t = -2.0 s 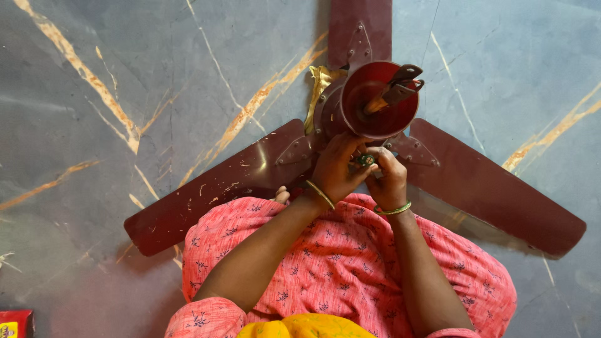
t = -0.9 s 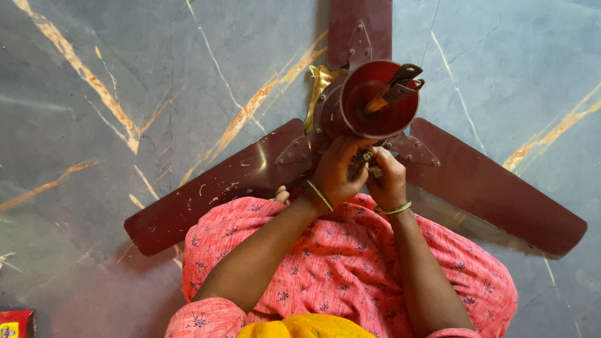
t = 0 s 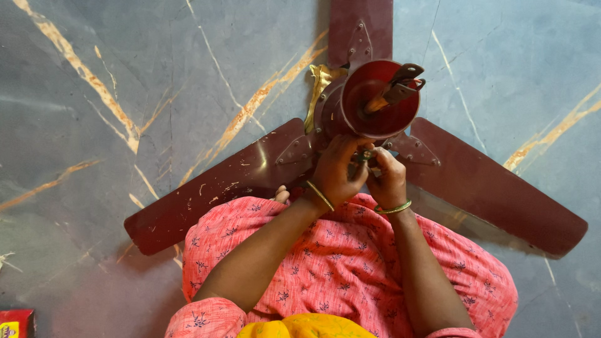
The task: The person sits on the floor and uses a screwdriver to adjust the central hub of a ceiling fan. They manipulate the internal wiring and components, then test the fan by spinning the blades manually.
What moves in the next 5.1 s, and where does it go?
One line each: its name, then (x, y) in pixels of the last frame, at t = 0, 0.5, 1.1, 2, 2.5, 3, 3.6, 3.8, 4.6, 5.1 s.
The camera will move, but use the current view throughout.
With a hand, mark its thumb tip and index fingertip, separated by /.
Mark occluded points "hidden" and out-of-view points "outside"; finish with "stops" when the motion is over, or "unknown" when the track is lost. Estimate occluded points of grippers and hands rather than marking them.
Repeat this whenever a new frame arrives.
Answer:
maroon three-blade ceiling fan: (359, 115) (359, 115) (360, 116) (351, 94) (352, 91) (360, 75) (385, 43) (389, 52) (349, 107) (364, 72)
green-handled screwdriver: (364, 156) (364, 156) (400, 139) (510, 191) (512, 195) (532, 189) (515, 245) (467, 269) (304, 271) (390, 260)
left hand: (366, 162)/(369, 142) (375, 166)/(365, 141) (378, 147)/(356, 106) (370, 148)/(336, 119) (376, 164)/(354, 121) (377, 146)/(361, 98) (348, 102)/(360, 64) (342, 100)/(359, 63) (246, 218)/(246, 188) (213, 156)/(205, 149)
right hand: (363, 162)/(367, 149) (365, 165)/(364, 149) (390, 150)/(396, 142) (512, 198)/(517, 177) (508, 199)/(529, 180) (526, 195)/(543, 181) (499, 262)/(500, 253) (449, 280)/(444, 269) (285, 282)/(280, 276) (367, 261)/(362, 253)

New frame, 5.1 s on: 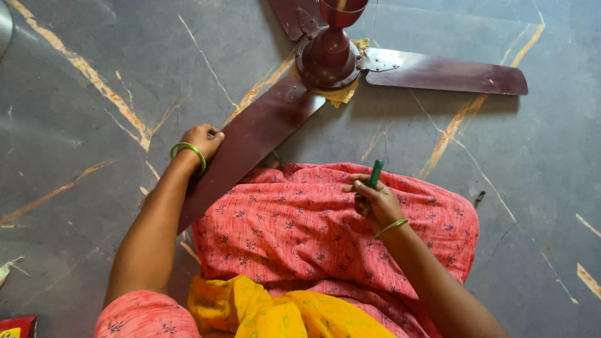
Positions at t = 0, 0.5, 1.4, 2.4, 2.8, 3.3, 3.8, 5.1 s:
maroon three-blade ceiling fan: (329, 61) (321, 62) (322, 60) (328, 81) (326, 88) (329, 97) (322, 91) (322, 91)
green-handled screwdriver: (375, 177) (399, 152) (393, 117) (404, 126) (407, 133) (419, 138) (349, 114) (340, 115)
left hand: (223, 135)/(215, 134) (212, 132)/(203, 130) (330, 113)/(330, 86) (314, 115)/(294, 89) (312, 125)/(291, 99) (315, 141)/(293, 117) (337, 114)/(335, 99) (339, 113)/(339, 97)
right hand: (357, 183)/(353, 178) (381, 153)/(378, 146) (380, 111)/(379, 110) (390, 119)/(391, 125) (392, 128)/(395, 133) (411, 140)/(413, 136) (343, 121)/(344, 108) (343, 131)/(340, 118)

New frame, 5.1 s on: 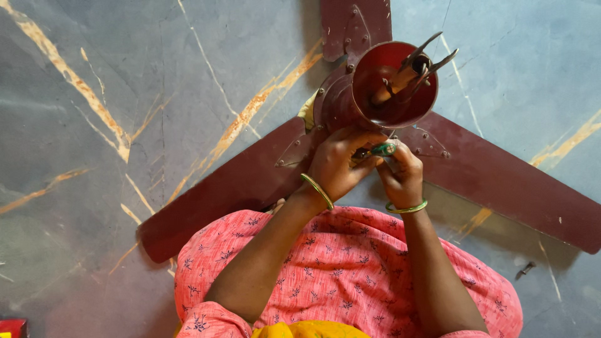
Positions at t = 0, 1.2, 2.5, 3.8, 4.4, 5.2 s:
green-handled screwdriver: (378, 150) (378, 151) (393, 195) (390, 179) (375, 143) (363, 136)
left hand: (378, 159)/(382, 138) (346, 153)/(347, 143) (332, 220)/(329, 198) (318, 192)/(321, 173) (292, 149)/(292, 140) (349, 201)/(349, 176)
right hand: (380, 160)/(378, 145) (373, 156)/(371, 140) (387, 201)/(387, 188) (383, 189)/(383, 174) (368, 152)/(368, 135) (357, 141)/(355, 123)

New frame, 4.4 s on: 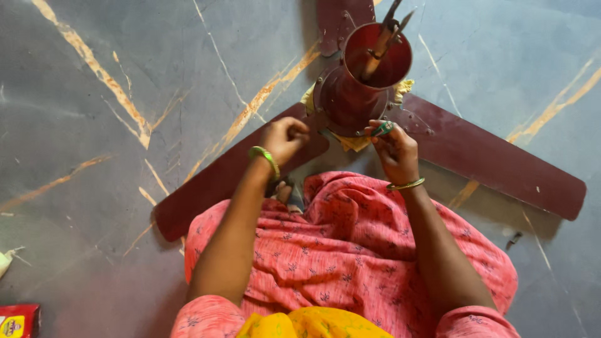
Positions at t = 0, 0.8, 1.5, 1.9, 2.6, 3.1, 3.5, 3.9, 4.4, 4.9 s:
green-handled screwdriver: (379, 130) (369, 123) (367, 125) (365, 128) (364, 128) (363, 132) (363, 131) (361, 129) stops
left hand: (304, 139)/(304, 131) (355, 189)/(355, 167) (358, 153)/(347, 146) (363, 127)/(362, 112) (368, 131)/(367, 115) (368, 134)/(367, 117) (368, 134)/(369, 117) (366, 131)/(367, 114) (364, 129)/(367, 109) (361, 126)/(366, 110)
right hand: (374, 138)/(374, 122) (364, 128)/(362, 112) (363, 130)/(360, 114) (364, 136)/(363, 119) (363, 139)/(364, 118) (360, 138)/(365, 126) (359, 138)/(365, 125) (364, 140)/(365, 121) (363, 137)/(366, 123) (363, 135)/(364, 117)

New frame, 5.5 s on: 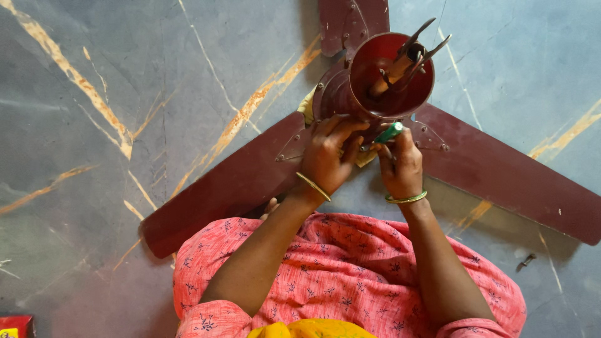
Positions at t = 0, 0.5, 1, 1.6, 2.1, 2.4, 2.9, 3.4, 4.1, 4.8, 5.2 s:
green-handled screwdriver: (387, 134) (388, 134) (389, 135) (371, 149) (371, 152) (370, 152) (372, 150) (369, 153) (371, 153) (372, 148) (368, 148)
left hand: (360, 139)/(365, 123) (363, 145)/(371, 115) (366, 145)/(373, 121) (379, 157)/(378, 137) (380, 157)/(372, 141) (379, 158)/(371, 142) (376, 156)/(376, 139) (378, 159)/(375, 139) (376, 159)/(377, 136) (372, 155)/(377, 135) (374, 154)/(376, 136)
right hand: (380, 143)/(385, 127) (379, 142)/(386, 127) (377, 143)/(386, 128) (372, 155)/(377, 139) (371, 156)/(375, 142) (369, 156)/(374, 143) (371, 158)/(373, 138) (371, 157)/(373, 140) (374, 158)/(377, 139) (375, 158)/(377, 139) (371, 156)/(376, 137)

